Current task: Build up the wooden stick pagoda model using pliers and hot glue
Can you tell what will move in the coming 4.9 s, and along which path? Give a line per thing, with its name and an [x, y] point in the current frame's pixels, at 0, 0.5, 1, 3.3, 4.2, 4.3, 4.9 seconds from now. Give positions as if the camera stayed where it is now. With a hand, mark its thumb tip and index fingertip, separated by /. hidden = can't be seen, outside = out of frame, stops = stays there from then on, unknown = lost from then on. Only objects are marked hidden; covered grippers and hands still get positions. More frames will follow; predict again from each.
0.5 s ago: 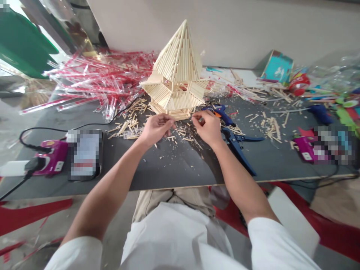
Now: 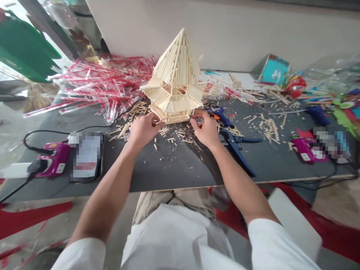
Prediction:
wooden stick pagoda model: [175, 84] [176, 85] [183, 80] [189, 73] stops
clear plastic ruler: [138, 135] [138, 135] [138, 135] [138, 135] [172, 124] [171, 125] [164, 118]
left hand: [164, 123]/[158, 123] [166, 126]/[162, 126] [167, 121]/[162, 120] [164, 122]/[164, 109] [170, 129]/[169, 121] [170, 129]/[169, 121] [166, 124]/[164, 117]
right hand: [192, 120]/[194, 113] [191, 115]/[191, 115] [195, 110]/[195, 114] unknown

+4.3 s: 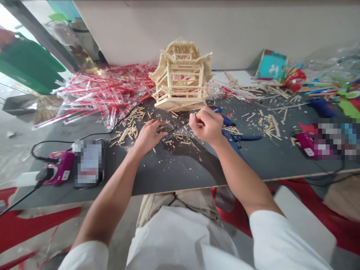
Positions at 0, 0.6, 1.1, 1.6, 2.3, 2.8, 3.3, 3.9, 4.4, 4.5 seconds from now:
clear plastic ruler: [166, 128] [159, 123] [147, 119] [148, 120] hidden hidden hidden hidden hidden hidden
left hand: [167, 132]/[166, 125] [163, 127]/[161, 120] [152, 120]/[148, 114] [154, 120]/[149, 114] [149, 124]/[148, 117] [155, 126]/[157, 126] [153, 124]/[156, 126] [157, 124]/[160, 123] [161, 124]/[163, 124] [163, 125]/[164, 125]
right hand: [191, 116]/[200, 125] [183, 121]/[190, 129] [180, 124]/[187, 129] [180, 128]/[183, 131] [180, 130]/[181, 134] [177, 133]/[176, 136] [180, 133]/[180, 137] [176, 134]/[175, 136] [177, 129]/[178, 133] [179, 128]/[177, 131]

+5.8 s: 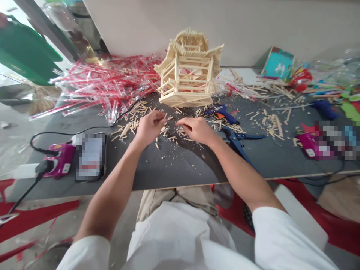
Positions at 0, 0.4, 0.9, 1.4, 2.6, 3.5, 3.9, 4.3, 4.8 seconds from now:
long wooden stick: hidden [237, 129] [237, 129] [236, 130] [172, 127] [272, 23] [228, 22] [203, 37] [184, 28]
left hand: [167, 121]/[165, 117] [164, 123]/[166, 119] [165, 123]/[167, 121] [166, 124]/[168, 122] [183, 130]/[184, 126] [166, 117]/[170, 114] [166, 104]/[168, 103] [170, 84]/[173, 76] [176, 83]/[176, 80]
right hand: [182, 126]/[176, 127] [176, 150]/[168, 152] [241, 130]/[239, 131] [238, 131]/[238, 134] [188, 136]/[187, 137] [206, 58]/[209, 62] [188, 68]/[193, 71] [173, 76]/[182, 77] [169, 77]/[179, 77]

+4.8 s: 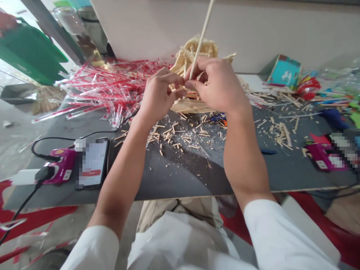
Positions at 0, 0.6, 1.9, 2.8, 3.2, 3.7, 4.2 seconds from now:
blue cutting pliers: [268, 151] [268, 151] [268, 151] [268, 151] [268, 151] [268, 151] [247, 157]
long wooden stick: [201, 38] [202, 40] [254, 115] [227, 141] [229, 137] [212, 131] [211, 129]
left hand: [185, 91]/[185, 87] [189, 92]/[184, 87] [200, 117]/[197, 139] [201, 153]/[192, 160] [196, 144]/[195, 154] [184, 142]/[188, 145] [181, 142]/[188, 141]
right hand: [179, 86]/[189, 85] [188, 89]/[190, 85] [206, 137]/[217, 126] [202, 158]/[207, 156] [202, 148]/[206, 144] [241, 166]/[252, 144] [250, 164]/[253, 156]

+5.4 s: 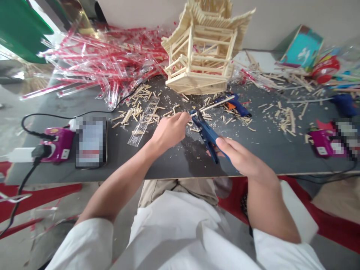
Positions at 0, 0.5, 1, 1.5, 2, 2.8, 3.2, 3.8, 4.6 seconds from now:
blue cutting pliers: [208, 137] [208, 133] [205, 134] [203, 135] [204, 142] [214, 154] [270, 133] [274, 138] [274, 138]
long wooden stick: [213, 106] [219, 112] [218, 113] [214, 112] [210, 122] [210, 122] [210, 122] [213, 123] [211, 109]
left hand: [182, 122]/[186, 124] [183, 125]/[190, 126] [185, 125]/[190, 127] [185, 125]/[189, 128] [187, 129]/[187, 131] [191, 124]/[184, 131] [185, 118]/[186, 120] stops
right hand: [215, 139]/[211, 151] [213, 139]/[203, 148] unknown

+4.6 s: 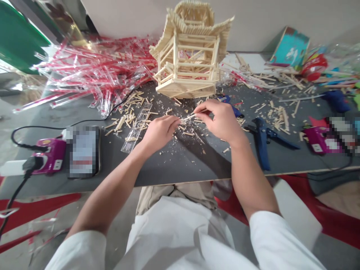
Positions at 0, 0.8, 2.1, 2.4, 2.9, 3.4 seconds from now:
long wooden stick: [194, 116] [203, 114] [202, 114] [203, 114] [203, 114] [199, 116]
right hand: [197, 113]/[196, 113] [185, 118]/[186, 119] [188, 117]/[188, 119] [187, 117]/[188, 120] [187, 118]/[187, 121] [185, 120]/[186, 121]

